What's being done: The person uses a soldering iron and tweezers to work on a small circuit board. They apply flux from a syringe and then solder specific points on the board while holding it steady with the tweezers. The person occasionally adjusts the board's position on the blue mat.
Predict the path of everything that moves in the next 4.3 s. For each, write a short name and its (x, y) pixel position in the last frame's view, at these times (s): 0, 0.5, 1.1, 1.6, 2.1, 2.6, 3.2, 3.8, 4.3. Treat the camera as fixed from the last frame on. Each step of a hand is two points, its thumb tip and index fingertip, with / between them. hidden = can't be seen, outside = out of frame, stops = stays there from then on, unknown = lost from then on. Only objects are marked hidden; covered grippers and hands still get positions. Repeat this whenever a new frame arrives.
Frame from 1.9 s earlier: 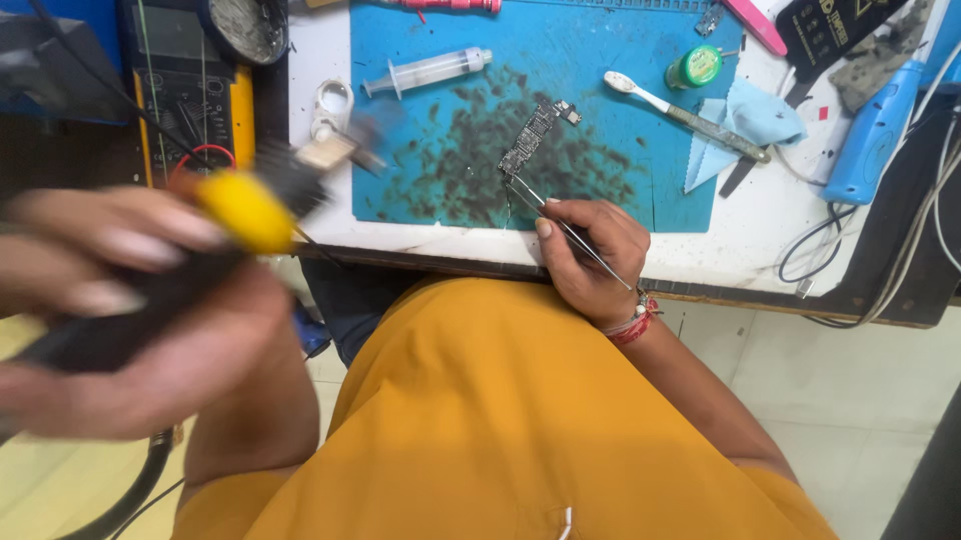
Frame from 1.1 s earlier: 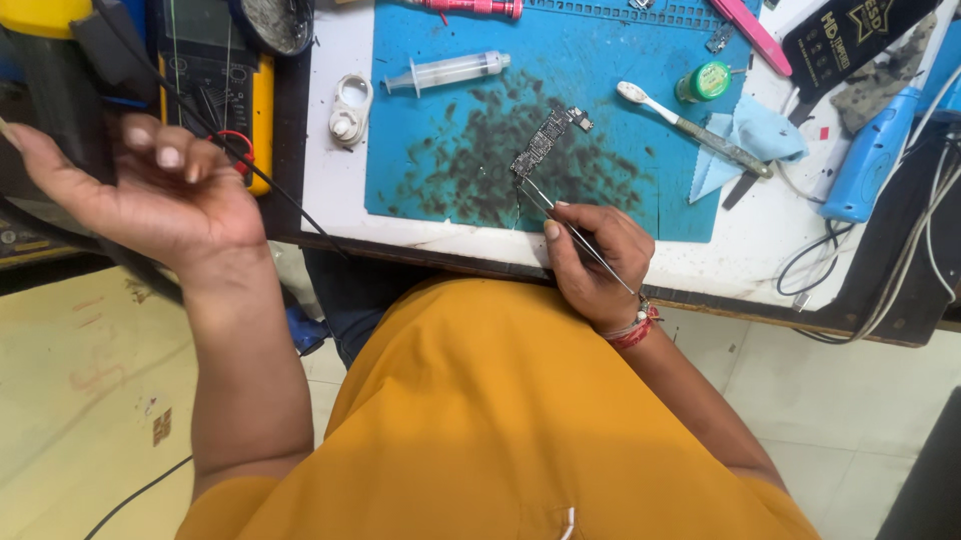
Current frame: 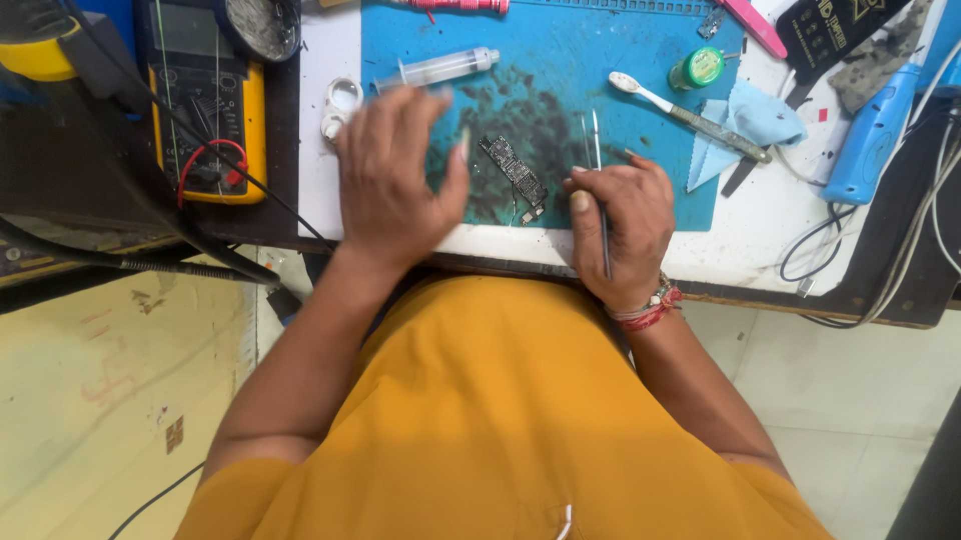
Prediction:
metal tweezers: (599, 192) (572, 186) (636, 161) (585, 180) (583, 185) (583, 186) (583, 184) (634, 169) (601, 173)
small circuit board: (515, 172) (543, 156) stops
clear flux syringe: (441, 67) (453, 66) (477, 129) (482, 135) (485, 136) (484, 136) (484, 136) (444, 55) (421, 63)
left hand: (451, 149)/(439, 101) (460, 89)/(450, 48) (495, 143)/(477, 120) (503, 146)/(479, 125) (505, 145)/(481, 128) (505, 145)/(478, 127) (506, 143)/(479, 128) (447, 74)/(429, 37) (537, 191)/(521, 149)
right hand: (576, 193)/(577, 175) (524, 187)/(553, 166) (617, 157)/(627, 120) (549, 177)/(559, 150) (546, 182)/(558, 158) (549, 180)/(561, 157) (547, 180)/(560, 156) (608, 166)/(617, 143) (581, 161)/(587, 142)

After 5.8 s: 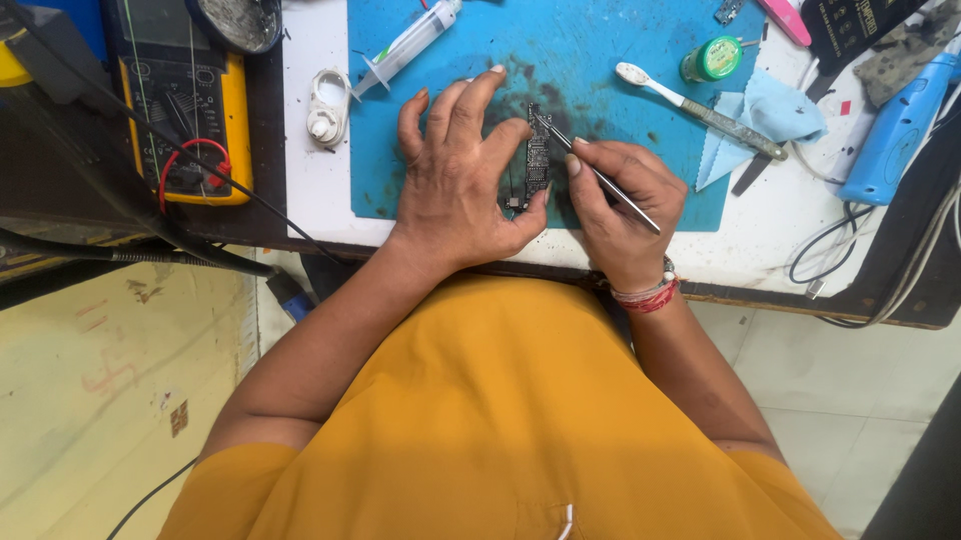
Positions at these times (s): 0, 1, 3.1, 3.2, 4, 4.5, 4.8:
metal tweezers: (596, 172) (598, 169) (572, 60) (572, 60) (590, 95) (550, 182) (432, 118)
green soldering iron: hidden hidden hidden hidden (695, 125) (668, 164) (712, 139)
left hand: (538, 196)/(519, 132) (539, 194)/(520, 131) (536, 206)/(507, 145) (536, 204)/(505, 149) (521, 186)/(520, 152) (517, 185)/(536, 151) (486, 128)/(490, 107)
right hand: (577, 162)/(580, 143) (580, 157)/(584, 138) outside outside (634, 141)/(653, 145) (601, 196)/(650, 211) (702, 200)/(735, 143)

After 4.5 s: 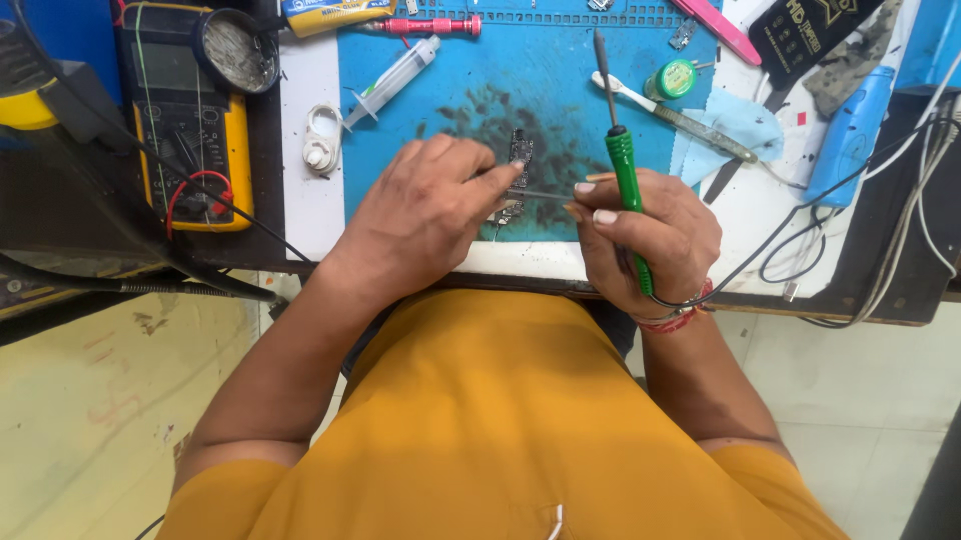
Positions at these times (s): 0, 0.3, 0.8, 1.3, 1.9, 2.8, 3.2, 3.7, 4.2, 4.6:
metal tweezers: (526, 193) (417, 142) (432, 102) (442, 113) stops
green soldering iron: (625, 170) (661, 145) (614, 153) (596, 169) (589, 165) stops
left hand: (496, 198)/(512, 167) (465, 148)/(467, 130) (485, 120)/(468, 97) (491, 124)/(475, 109) stops
right hand: (570, 202)/(610, 212) (658, 200)/(683, 148) (606, 150)/(606, 135) (574, 151)/(584, 152) (566, 149)/(579, 151) stops

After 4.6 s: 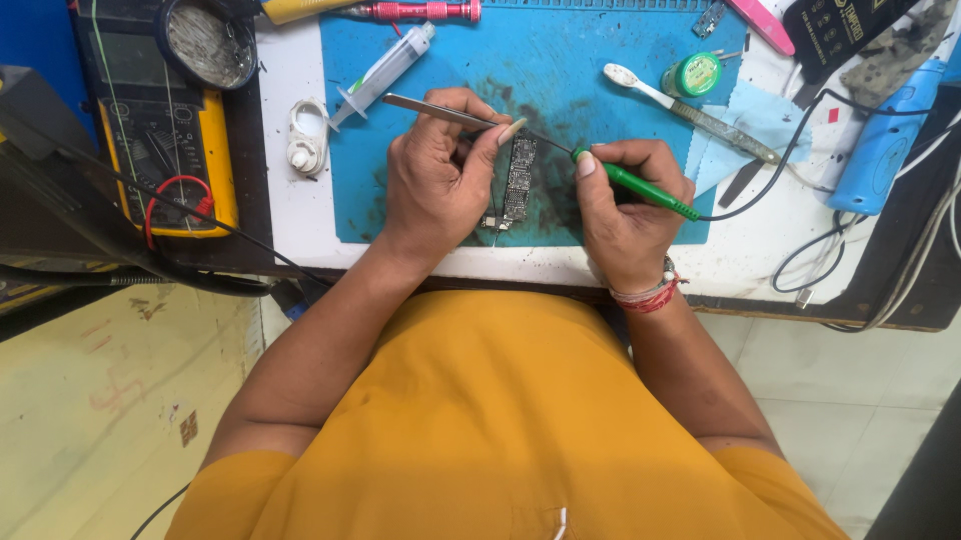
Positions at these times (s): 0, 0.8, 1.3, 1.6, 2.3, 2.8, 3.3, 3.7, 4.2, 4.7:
metal tweezers: (449, 114) (428, 112) (385, 120) (407, 123) (419, 128) stops
green soldering iron: (611, 172) (608, 166) (569, 174) (589, 175) stops
left hand: (505, 127)/(487, 115) (491, 123)/(471, 105) (456, 124)/(434, 109) (468, 125)/(446, 111) (475, 130)/(454, 120) stops
right hand: (586, 155)/(599, 157) (568, 156)/(586, 119) (535, 175)/(545, 132) (569, 162)/(576, 142) (563, 161)/(573, 158) stops

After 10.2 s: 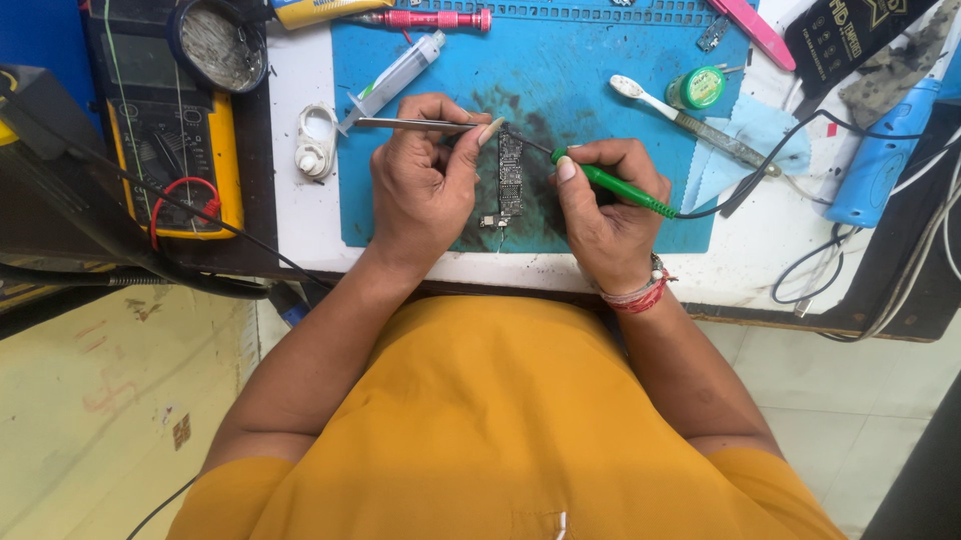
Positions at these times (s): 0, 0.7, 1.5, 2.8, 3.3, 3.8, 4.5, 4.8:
green soldering iron: (590, 174) (591, 171) (590, 170) (589, 172) (590, 170) (591, 170) (590, 173) (608, 167)
right hand: (569, 158)/(577, 155) (568, 158)/(579, 153) (567, 157)/(577, 151) (567, 159)/(577, 154) (568, 158)/(579, 150) (568, 158)/(579, 151) (568, 159)/(578, 155) (586, 155)/(596, 145)

